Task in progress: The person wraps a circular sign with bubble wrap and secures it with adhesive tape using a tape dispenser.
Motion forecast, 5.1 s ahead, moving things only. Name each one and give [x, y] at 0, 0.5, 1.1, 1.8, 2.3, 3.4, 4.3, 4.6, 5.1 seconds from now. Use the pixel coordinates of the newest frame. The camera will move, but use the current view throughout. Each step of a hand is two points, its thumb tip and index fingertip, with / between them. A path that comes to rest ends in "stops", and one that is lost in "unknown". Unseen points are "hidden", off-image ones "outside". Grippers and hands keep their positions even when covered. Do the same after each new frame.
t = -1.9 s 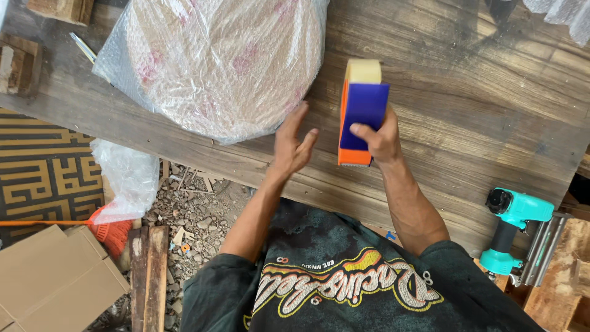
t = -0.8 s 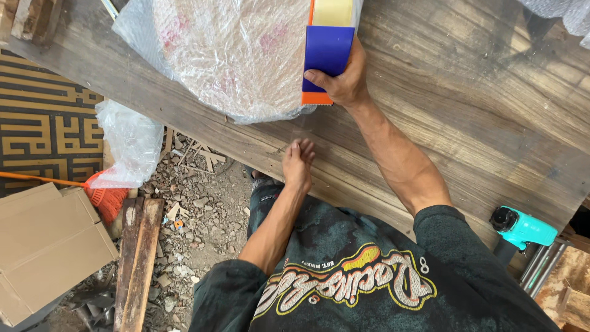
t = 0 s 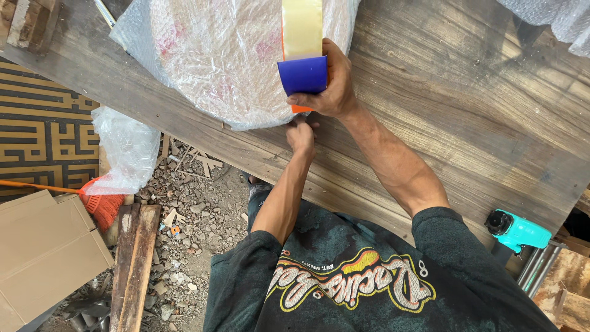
orange and blue tape dispenser with clear tape roll: [303, 53] [303, 49] [302, 45] [285, 33] [293, 31] [365, 94] [372, 104] stops
round sign in bubble wrap: [249, 35] [249, 35] [249, 35] [249, 35] [249, 35] [249, 35] [252, 15] [251, 12] [258, 17]
left hand: [297, 117]/[302, 120] [308, 109]/[311, 135] [323, 129]/[313, 107] [295, 95]/[297, 99] [297, 99]/[299, 103] [296, 87]/[300, 63] [231, 59]/[209, 34] [201, 28]/[174, 2] outside
right hand: [291, 100]/[307, 53] [290, 99]/[306, 53] [289, 95]/[307, 48] [262, 84]/[291, 43] [260, 69]/[292, 52] [335, 119]/[352, 102] [224, 105]/[237, 73] [209, 119]/[220, 66] [213, 119]/[208, 73]

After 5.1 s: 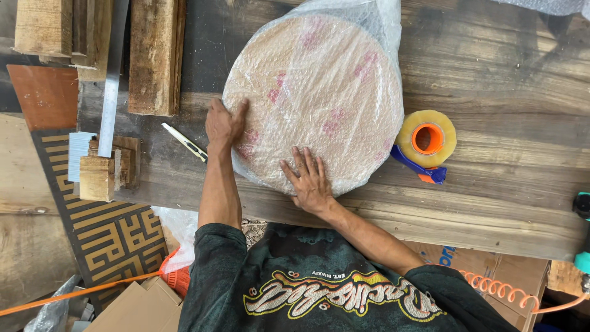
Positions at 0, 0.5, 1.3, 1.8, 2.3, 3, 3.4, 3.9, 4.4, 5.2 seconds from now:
orange and blue tape dispenser with clear tape roll: [425, 142] [425, 142] [425, 142] [425, 142] [425, 142] [425, 142] [425, 142] [425, 142] [425, 142] [439, 136]
round sign in bubble wrap: [313, 103] [319, 107] [317, 126] [332, 113] [333, 111] [333, 112] [329, 104] [327, 113] stops
left hand: [251, 104]/[226, 107] [251, 113]/[234, 126] [282, 176]/[274, 187] [346, 187]/[316, 191] [338, 200]/[324, 195] [325, 190]/[321, 171] [331, 188]/[336, 159] [333, 189]/[344, 164] [330, 194]/[342, 174] [350, 179]/[349, 171]
right hand: [292, 197]/[282, 163] [306, 197]/[295, 166] [370, 187]/[338, 172] [398, 165]/[372, 142] [347, 218]/[343, 198] [343, 204]/[338, 194] [341, 201]/[341, 198] [340, 205]/[339, 203] [335, 179]/[340, 176] [408, 156]/[433, 136]

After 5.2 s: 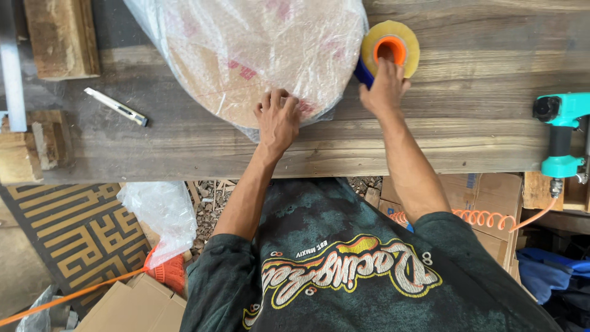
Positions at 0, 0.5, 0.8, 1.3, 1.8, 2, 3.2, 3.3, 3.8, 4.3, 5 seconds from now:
orange and blue tape dispenser with clear tape roll: [388, 53] [379, 84] [344, 89] [300, 112] [295, 103] [293, 93] [283, 82] [283, 81] [281, 35] [256, 33] [249, 20]
left hand: [299, 112]/[297, 103] [296, 117]/[304, 86] [291, 119]/[290, 86] [286, 106]/[266, 90] [277, 106]/[266, 93] [274, 119]/[271, 101] [281, 122]/[281, 104] [280, 122]/[281, 104] [295, 122]/[280, 103] [283, 100]/[275, 102] [281, 102]/[279, 101]
right hand: [360, 82]/[382, 56] [355, 106]/[376, 91] [328, 120]/[352, 103] [295, 160]/[305, 129] [285, 151]/[293, 110] [284, 143]/[296, 106] [279, 112]/[283, 82] [279, 111]/[282, 80] [277, 59]/[282, 18] [250, 71]/[261, 34] [232, 74]/[257, 34]

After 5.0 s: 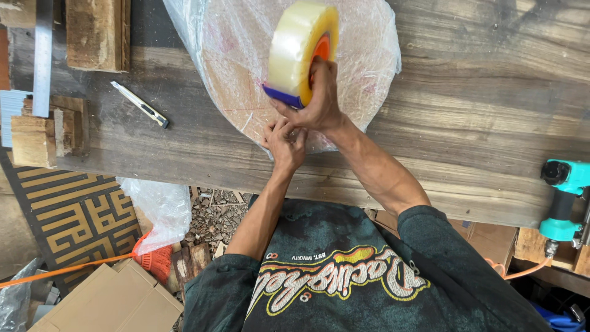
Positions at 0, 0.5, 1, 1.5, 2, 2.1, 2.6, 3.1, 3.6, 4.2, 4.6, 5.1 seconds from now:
orange and blue tape dispenser with clear tape roll: [300, 55] [346, 62] [378, 111] [340, 125] [311, 106] [305, 110] [285, 146] [289, 112] [298, 90] [307, 74] [300, 65] [271, 63]
left hand: [308, 127]/[305, 125] [307, 118]/[295, 101] [324, 128]/[315, 102] [314, 173]/[310, 156] [277, 196]/[274, 189] [277, 191]/[273, 186] [276, 152]/[272, 147] [287, 155]/[286, 159] [288, 139]/[276, 127] [285, 129]/[283, 140] [283, 123]/[289, 129] [284, 124]/[283, 132]
right hand: [271, 101]/[304, 68] [312, 106]/[353, 77] [349, 127]/[369, 100] [343, 108]/[340, 104] [311, 93]/[307, 89] [297, 105]/[302, 91] [266, 176]/[286, 146] [273, 137]/[291, 100] [285, 103]/[301, 79] [301, 66]/[310, 53] [283, 79]/[301, 55] [245, 104]/[276, 71]

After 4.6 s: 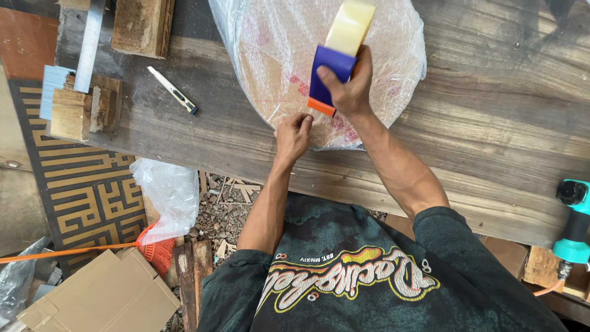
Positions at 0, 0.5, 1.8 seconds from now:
orange and blue tape dispenser with clear tape roll: [339, 55] [310, 52] [438, 98]
left hand: [311, 115]/[315, 122] [311, 116]/[310, 124] [379, 135]/[375, 103]
right hand: [322, 67]/[340, 47] [281, 89]/[314, 60] [401, 112]/[440, 104]

